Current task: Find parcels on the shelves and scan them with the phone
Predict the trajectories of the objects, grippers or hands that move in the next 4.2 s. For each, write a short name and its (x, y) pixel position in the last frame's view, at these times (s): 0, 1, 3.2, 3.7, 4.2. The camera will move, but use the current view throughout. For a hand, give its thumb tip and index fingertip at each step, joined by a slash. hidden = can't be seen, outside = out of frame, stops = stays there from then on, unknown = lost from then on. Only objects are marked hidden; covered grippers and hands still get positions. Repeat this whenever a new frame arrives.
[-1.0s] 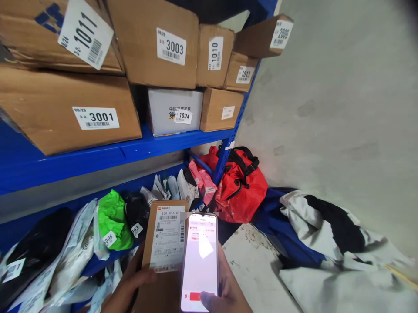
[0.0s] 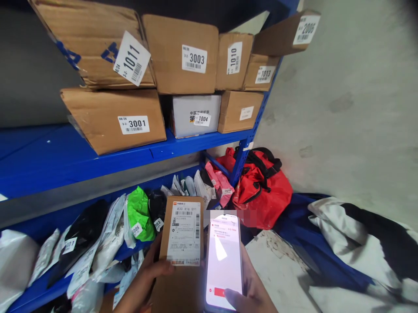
smartphone: (224, 260) (163, 252) outside hidden hidden
small cardboard box with white shipping label: (149, 273) outside hidden hidden hidden
right hand: (231, 288)/(227, 232) (172, 268)/(170, 228) outside unknown

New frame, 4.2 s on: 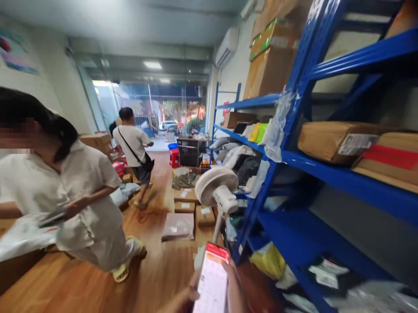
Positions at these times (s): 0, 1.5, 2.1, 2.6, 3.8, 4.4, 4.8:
smartphone: (213, 280) (201, 234) (203, 237) (204, 243) (201, 240) stops
left hand: (195, 303)/(209, 263) (198, 258)/(188, 226) (200, 266)/(189, 231) (201, 267)/(190, 230) (198, 269)/(187, 232) (198, 261)/(187, 229) (196, 262)/(185, 230)
right hand: (222, 261)/(214, 258) (205, 239)/(199, 230) (208, 221)/(201, 228) unknown

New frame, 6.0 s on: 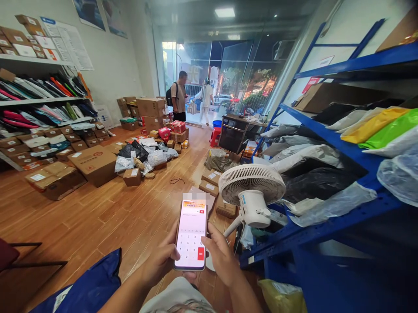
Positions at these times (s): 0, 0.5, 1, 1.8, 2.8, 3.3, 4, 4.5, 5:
smartphone: (192, 234) (192, 235) (192, 236) (193, 242) (197, 231) (198, 221) (161, 183) (138, 161) (133, 155)
left hand: (175, 259)/(186, 216) (177, 262)/(184, 216) (178, 264)/(182, 216) (181, 261)/(186, 220) (186, 249)/(188, 214) (191, 235)/(187, 208) (152, 197)/(157, 180) (130, 168)/(136, 159) (130, 159)/(129, 155)
right hand: (200, 233)/(192, 226) (191, 243)/(192, 226) (191, 239)/(192, 228) (207, 221)/(197, 222) (203, 217)/(200, 213) (205, 197)/(203, 199) (161, 178)/(158, 178) (133, 162)/(137, 160) (136, 152)/(133, 153)

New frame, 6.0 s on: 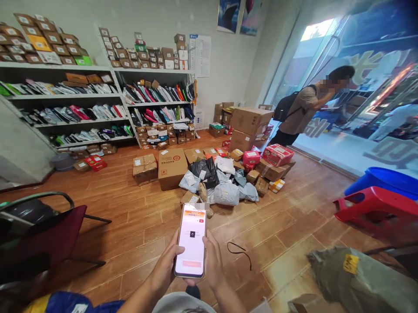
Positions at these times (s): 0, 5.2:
smartphone: (192, 243) (100, 111)
left hand: (186, 245)/(185, 220) (88, 112)/(87, 111)
right hand: (204, 232)/(191, 234) (99, 108)/(101, 112)

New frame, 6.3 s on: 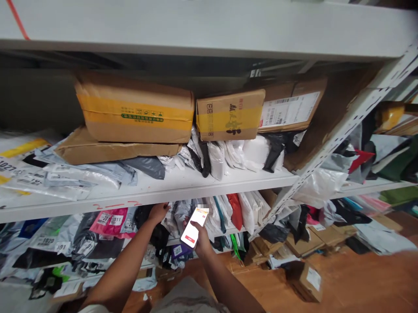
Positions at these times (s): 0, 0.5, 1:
light grey plastic mailer bag: (181, 214) (172, 221) (162, 229)
right hand: (190, 220)/(189, 218) (181, 228)/(183, 220) (185, 232)/(189, 224)

